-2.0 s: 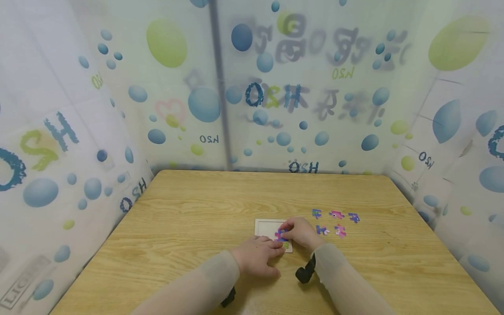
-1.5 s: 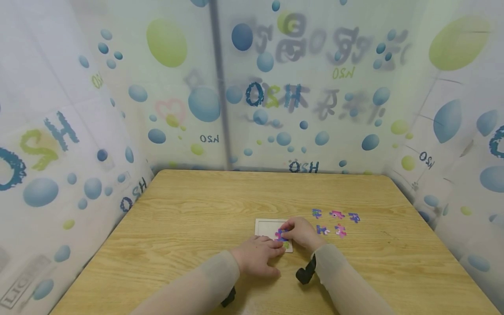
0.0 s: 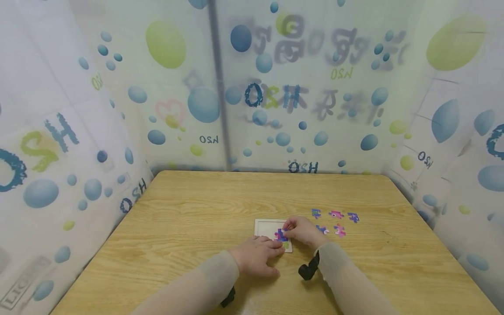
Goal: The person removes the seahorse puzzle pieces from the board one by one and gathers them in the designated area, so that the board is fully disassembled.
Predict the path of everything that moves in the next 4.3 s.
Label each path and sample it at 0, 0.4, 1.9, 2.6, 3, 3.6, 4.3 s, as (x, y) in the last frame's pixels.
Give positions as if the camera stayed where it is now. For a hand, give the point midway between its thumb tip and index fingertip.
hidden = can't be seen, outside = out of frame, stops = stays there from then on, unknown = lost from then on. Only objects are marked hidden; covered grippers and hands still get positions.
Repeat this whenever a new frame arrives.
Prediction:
purple and magenta puzzle piece: (281, 235) (283, 233) (356, 230) (358, 233) stops
right hand: (279, 232) (281, 228) (353, 227) (357, 231) (354, 227) (289, 228) (278, 239)

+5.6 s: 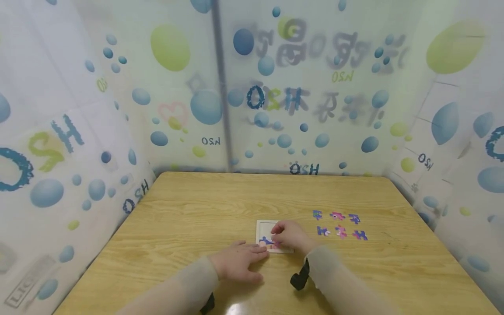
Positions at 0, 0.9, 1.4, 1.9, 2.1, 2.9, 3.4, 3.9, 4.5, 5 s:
right hand: (268, 237) (259, 242) stops

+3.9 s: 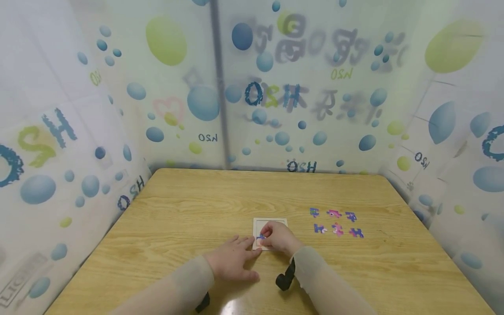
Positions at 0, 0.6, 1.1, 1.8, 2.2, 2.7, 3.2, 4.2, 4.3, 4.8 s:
peach and blue puzzle piece: (261, 241) (261, 242) (261, 241) (262, 240) (261, 240) (261, 239) (261, 239) (262, 238) (262, 237) (267, 231)
right hand: (256, 240) (256, 240) (256, 240) (255, 241) (255, 240) (255, 239) (257, 239) (257, 235) (257, 234) (262, 227)

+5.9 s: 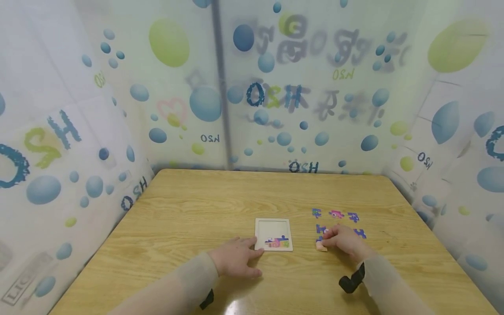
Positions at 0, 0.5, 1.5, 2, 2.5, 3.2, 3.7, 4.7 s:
right hand: (319, 242) (323, 244) (278, 231) (267, 241) stops

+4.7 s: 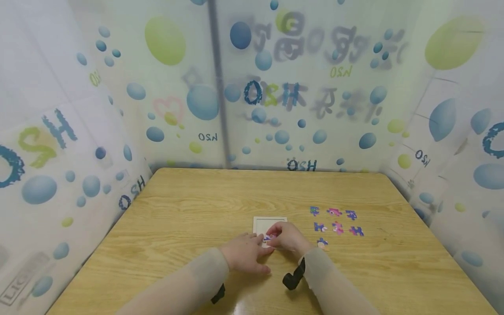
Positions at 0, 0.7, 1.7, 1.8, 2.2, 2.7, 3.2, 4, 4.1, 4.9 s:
pink, yellow and purple puzzle piece: (269, 240) (269, 240) (268, 240) (268, 240) (269, 240) (269, 237) (269, 234) (288, 226) (295, 225) (336, 238)
right hand: (264, 240) (266, 240) (265, 239) (265, 239) (265, 239) (266, 235) (265, 231) (283, 224) (289, 224) (331, 237)

